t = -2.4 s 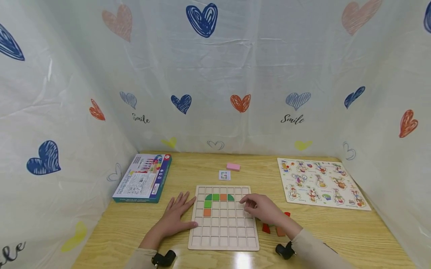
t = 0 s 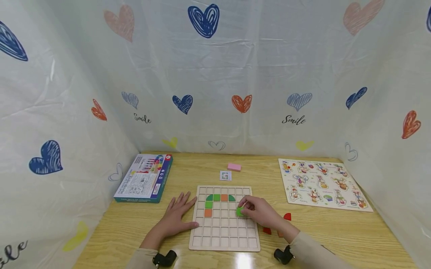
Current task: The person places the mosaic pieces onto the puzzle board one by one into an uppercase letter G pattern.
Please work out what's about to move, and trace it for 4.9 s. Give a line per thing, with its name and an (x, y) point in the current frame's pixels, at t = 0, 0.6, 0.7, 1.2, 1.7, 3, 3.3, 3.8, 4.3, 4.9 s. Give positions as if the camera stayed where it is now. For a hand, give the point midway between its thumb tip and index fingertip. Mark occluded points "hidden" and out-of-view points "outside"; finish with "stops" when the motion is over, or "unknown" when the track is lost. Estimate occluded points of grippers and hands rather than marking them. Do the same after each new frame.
light green square tile: (239, 212) (210, 220) (209, 220) stops
red quarter-circle tile: (263, 211) (263, 211) (263, 211) (263, 211) (263, 211) (262, 210) (264, 209) (265, 209) (262, 204) (245, 209)
right hand: (238, 211) (208, 220) (206, 220) (204, 224) (205, 225) (259, 211) (261, 213) (262, 213) (261, 208) (243, 209)

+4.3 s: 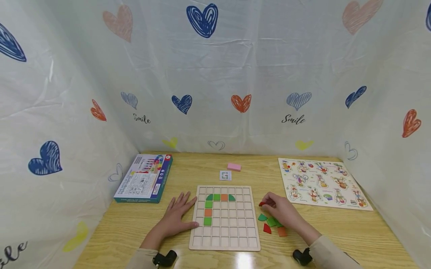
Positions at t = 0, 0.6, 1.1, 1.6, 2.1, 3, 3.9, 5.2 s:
red quarter-circle tile: (262, 204) (245, 208) (221, 219) (207, 230) stops
right hand: (261, 207) (243, 209) (219, 219) (204, 229) (203, 230) (202, 235) (206, 234) (248, 218)

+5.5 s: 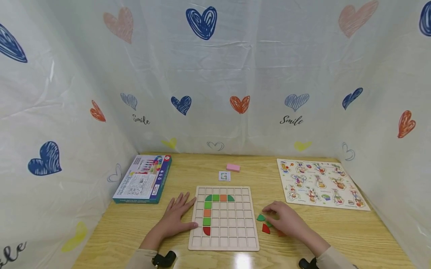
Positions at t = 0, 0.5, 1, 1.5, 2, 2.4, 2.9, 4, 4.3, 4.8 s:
light green square tile: (269, 223) (270, 220) (269, 218) (255, 218) (232, 225) (219, 230) (214, 232) stops
right hand: (262, 219) (269, 225) (267, 217) (253, 217) (230, 225) (216, 230) (211, 234) (219, 231) (231, 227) (256, 221)

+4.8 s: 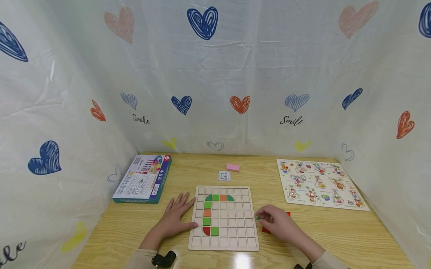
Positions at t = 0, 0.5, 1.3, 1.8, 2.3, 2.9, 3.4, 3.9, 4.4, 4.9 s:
orange square tile: (281, 231) (281, 231) (281, 231) (280, 229) (272, 222) (247, 221) (230, 226) (223, 231) stops
right hand: (256, 221) (275, 221) (276, 234) (276, 232) (269, 224) (244, 221) (226, 228) (221, 234) (222, 235) (226, 231)

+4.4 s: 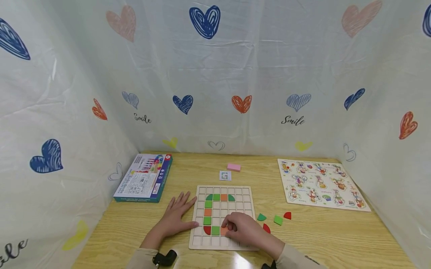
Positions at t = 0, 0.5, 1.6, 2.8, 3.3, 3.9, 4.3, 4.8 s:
teal quarter-circle tile: (261, 217) (261, 217) (261, 217) (258, 213) (247, 221) (233, 230) stops
right hand: (222, 234) (226, 231) (258, 220) (255, 213) (244, 221) (230, 232) stops

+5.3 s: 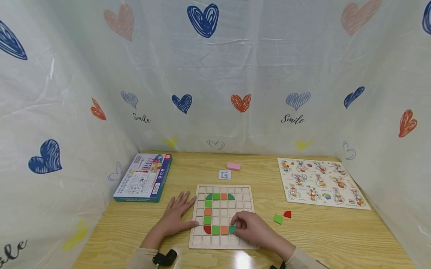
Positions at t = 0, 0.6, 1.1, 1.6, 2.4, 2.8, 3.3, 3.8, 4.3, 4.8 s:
light green square tile: (278, 219) (278, 219) (278, 218) (277, 218) (259, 215) (243, 217) (232, 221) stops
right hand: (231, 232) (258, 223) (275, 222) (276, 223) (257, 216) (242, 217) (231, 221) (230, 224) (236, 219) (258, 215)

